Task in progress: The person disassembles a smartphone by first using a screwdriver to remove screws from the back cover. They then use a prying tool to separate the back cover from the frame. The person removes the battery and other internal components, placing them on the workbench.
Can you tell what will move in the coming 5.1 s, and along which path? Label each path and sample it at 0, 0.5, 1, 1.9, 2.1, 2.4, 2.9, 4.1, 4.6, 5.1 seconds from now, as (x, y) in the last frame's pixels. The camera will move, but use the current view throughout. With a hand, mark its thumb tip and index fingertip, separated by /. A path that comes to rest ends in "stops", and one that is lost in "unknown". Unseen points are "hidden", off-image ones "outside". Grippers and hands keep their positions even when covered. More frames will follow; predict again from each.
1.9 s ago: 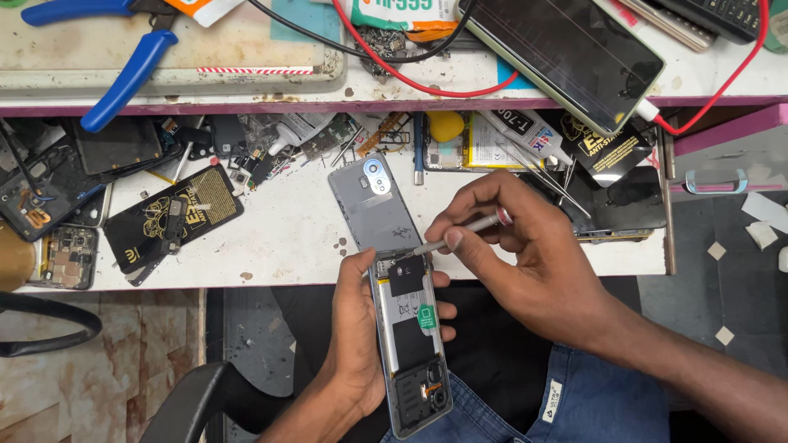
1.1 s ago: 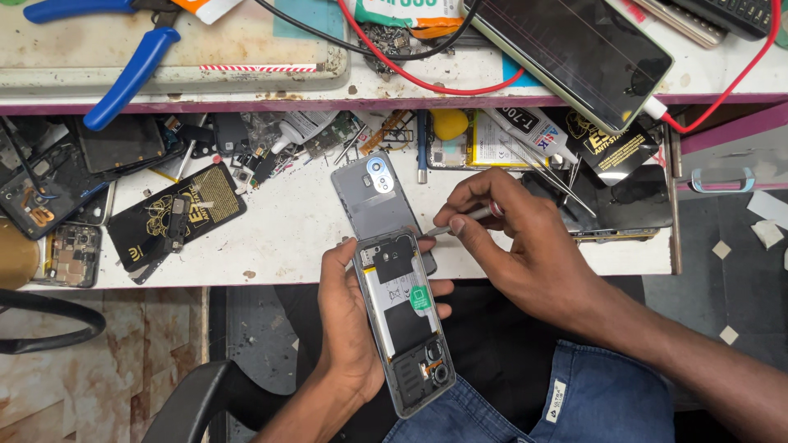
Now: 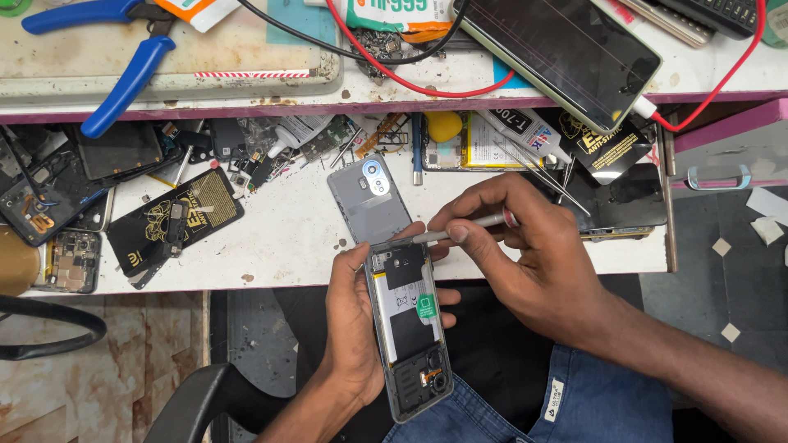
opened blue-framed smartphone: (410, 331) (412, 333) (414, 343) (415, 346) (414, 347) (412, 346) (413, 346) (415, 347) (412, 346) (398, 329)
left hand: (358, 246)/(426, 229) (364, 249)/(431, 236) (367, 256)/(431, 243) (370, 255)/(433, 244) (369, 258)/(431, 247) (363, 257)/(421, 248) (364, 256)/(431, 255) (368, 255)/(438, 265) (367, 256)/(434, 262) (332, 255)/(395, 233)
right hand: (459, 229)/(458, 215) (454, 260)/(444, 244) (449, 248)/(441, 194) (483, 251)/(471, 216) (457, 236)/(460, 211) (462, 233)/(466, 203) (454, 235)/(454, 210) (461, 246)/(452, 221) (453, 237)/(458, 217) (454, 225)/(460, 206)

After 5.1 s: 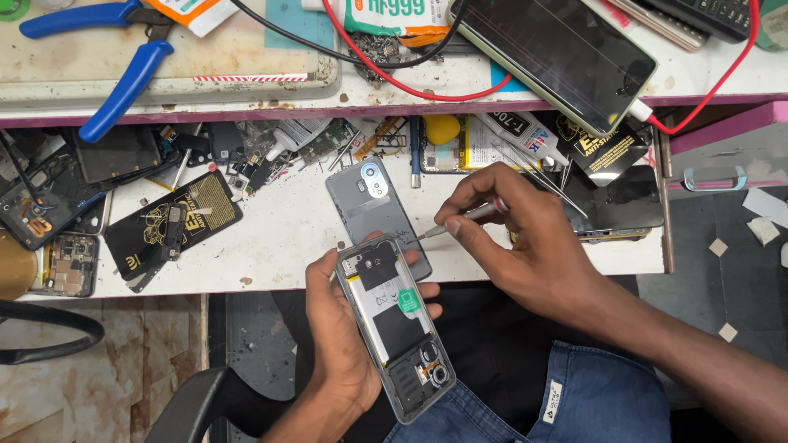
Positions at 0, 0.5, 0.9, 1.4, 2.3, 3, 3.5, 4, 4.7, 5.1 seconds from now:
opened blue-framed smartphone: (395, 330) (401, 325) (400, 322) (412, 333) (387, 361) (377, 335) (396, 328) (399, 336) (390, 322) (386, 318)
silver screwdriver with pink cap: (456, 223) (451, 226) (464, 216) (454, 234) (427, 303) (418, 256) (435, 225) (436, 222) (442, 219) (446, 213)
left hand: (329, 256)/(392, 234) (341, 247)/(415, 239) (341, 244)/(411, 235) (362, 248)/(440, 253) (343, 294)/(399, 286) (333, 266)/(397, 257) (352, 242)/(417, 235) (354, 245)/(418, 244) (325, 239)/(403, 224) (323, 236)/(399, 224)
right hand: (451, 225)/(456, 206) (445, 229)/(448, 211) (460, 217)/(466, 195) (453, 234)/(455, 219) (411, 326)/(405, 305) (402, 276)/(399, 244) (447, 233)/(442, 203) (436, 218)/(442, 201) (437, 220)/(443, 205) (447, 213)/(452, 193)

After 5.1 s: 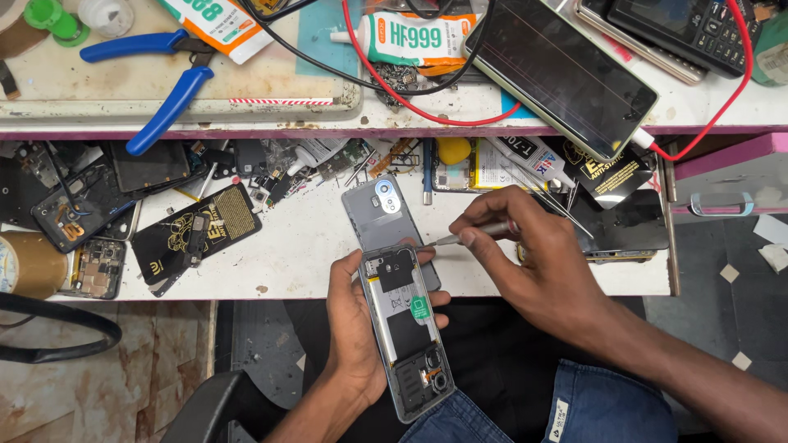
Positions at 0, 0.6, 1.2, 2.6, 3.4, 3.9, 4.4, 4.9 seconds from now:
opened blue-framed smartphone: (406, 333) (416, 338) (420, 344) (421, 349) (418, 351) (411, 347) (404, 331) (409, 330)
silver screwdriver with pink cap: (465, 236) (453, 265) (456, 271) (454, 266) (452, 265) (460, 256) (463, 235) (460, 238)
left hand: (351, 254)/(419, 245) (370, 258)/(435, 252) (374, 263)/(443, 258) (377, 265)/(439, 271) (377, 265)/(440, 280) (367, 260)/(428, 267) (342, 257)/(406, 238) (352, 253)/(422, 245)
right hand: (467, 236)/(472, 218) (452, 269)/(453, 252) (456, 274)/(460, 254) (450, 281)/(440, 234) (466, 281)/(454, 250) (464, 257)/(468, 237) (468, 233)/(467, 221) (464, 236)/(461, 226)

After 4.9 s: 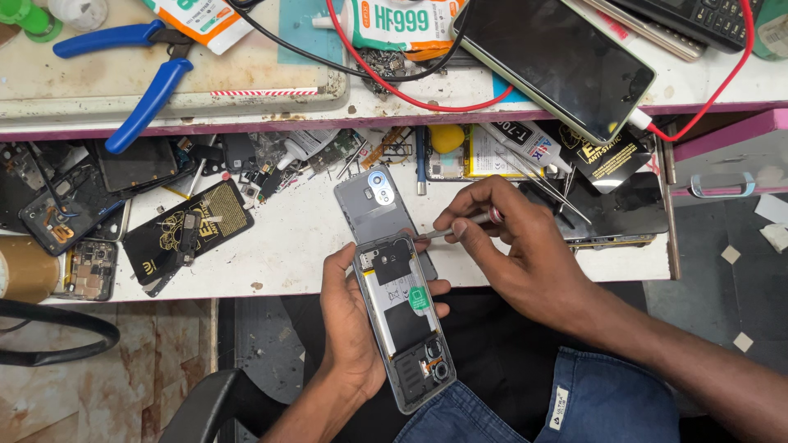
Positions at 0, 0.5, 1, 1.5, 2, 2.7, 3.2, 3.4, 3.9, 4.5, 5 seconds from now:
opened blue-framed smartphone: (405, 324) (408, 324) (425, 343) (421, 342) (421, 349) (416, 350) (417, 362) (412, 365) (412, 367) (429, 366) (427, 365)
silver screwdriver with pink cap: (456, 229) (498, 207) (565, 313) (524, 267) (539, 236) (513, 222) (486, 230) stops
small thin metal prying blade: hidden (485, 234) (485, 234) (485, 234) (485, 234) (485, 234) (485, 234) (485, 234) (484, 238) (504, 253) hidden
left hand: (344, 247)/(417, 237) (347, 245)/(424, 230) (362, 255)/(465, 243) (360, 259)/(463, 246) (361, 260)/(461, 252) (449, 308)/(436, 284) (446, 354)/(458, 291) (434, 358)/(466, 289) (434, 363)/(465, 286) (463, 336)/(461, 282) (456, 315)/(454, 301)
right hand: (459, 227)/(456, 216) (498, 191)/(499, 159) (534, 244)/(517, 250) (516, 258)/(507, 199) (528, 235)/(534, 215) (508, 233)/(517, 224) (498, 231)/(511, 219) (492, 241)/(503, 219) (481, 255)/(506, 228) (496, 250)/(487, 245) (481, 334)/(490, 350)

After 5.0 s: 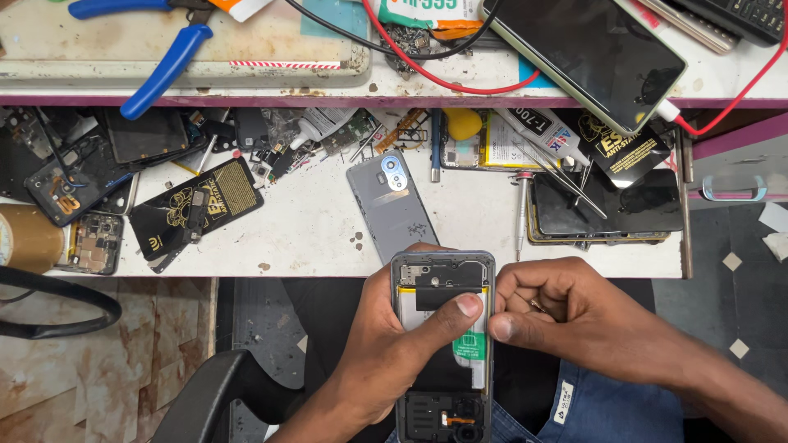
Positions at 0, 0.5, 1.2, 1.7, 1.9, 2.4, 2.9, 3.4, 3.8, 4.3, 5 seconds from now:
opened blue-framed smartphone: (442, 351) (448, 354) (489, 251) (440, 269) (426, 293) (430, 337) (446, 353) (451, 354) (453, 359) (443, 351) (424, 359)
small thin metal prying blade: hidden hidden hidden hidden hidden (541, 252) (548, 285) (553, 262) (548, 261) (531, 279) (530, 318)
left hand: (476, 301)/(471, 288) (473, 295)/(475, 288) (399, 254)/(423, 230) (414, 253)/(436, 227) (416, 257)/(441, 236) (447, 304)/(473, 273) (468, 324)/(482, 281) (468, 326)/(491, 274) (473, 327)/(490, 281) (476, 308)/(483, 299) (401, 265)/(493, 330)
right hand: (496, 323)/(504, 340) (486, 325)/(481, 340) (547, 272)/(556, 274) (454, 353)/(447, 340) outside/(430, 403) (551, 260)/(530, 242) (565, 295)/(546, 281) (562, 308)/(550, 256) (561, 281)/(556, 246) (547, 290)/(535, 257) (537, 333)/(532, 319)

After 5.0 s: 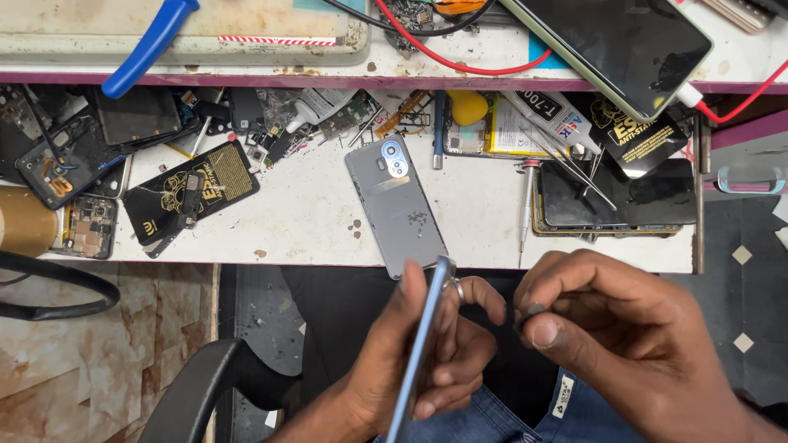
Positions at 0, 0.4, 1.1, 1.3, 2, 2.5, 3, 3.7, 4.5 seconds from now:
opened blue-framed smartphone: (419, 354) (417, 336) (451, 334) (448, 337) (462, 334) (450, 326) (459, 343) (456, 348) (419, 292)
small thin metal prying blade: (532, 314) (542, 250) (551, 263) (561, 257) (520, 287) (509, 296) (526, 309) (524, 309) (530, 293)
left hand: (396, 255)/(492, 324) (385, 224)/(478, 259) (461, 277)/(479, 279) (472, 289)/(482, 283) (500, 315)/(505, 296) (505, 319)/(492, 307) (517, 345)/(493, 340) (515, 348)/(491, 333) (443, 261)/(440, 256)
right hand: (539, 329)/(534, 314) (549, 266)/(542, 255) (545, 278)/(531, 264) (592, 268)/(563, 247) (535, 301)/(527, 265) (520, 297)/(541, 272) (535, 324)/(537, 285) (529, 323)/(535, 286) (537, 309)/(534, 269)

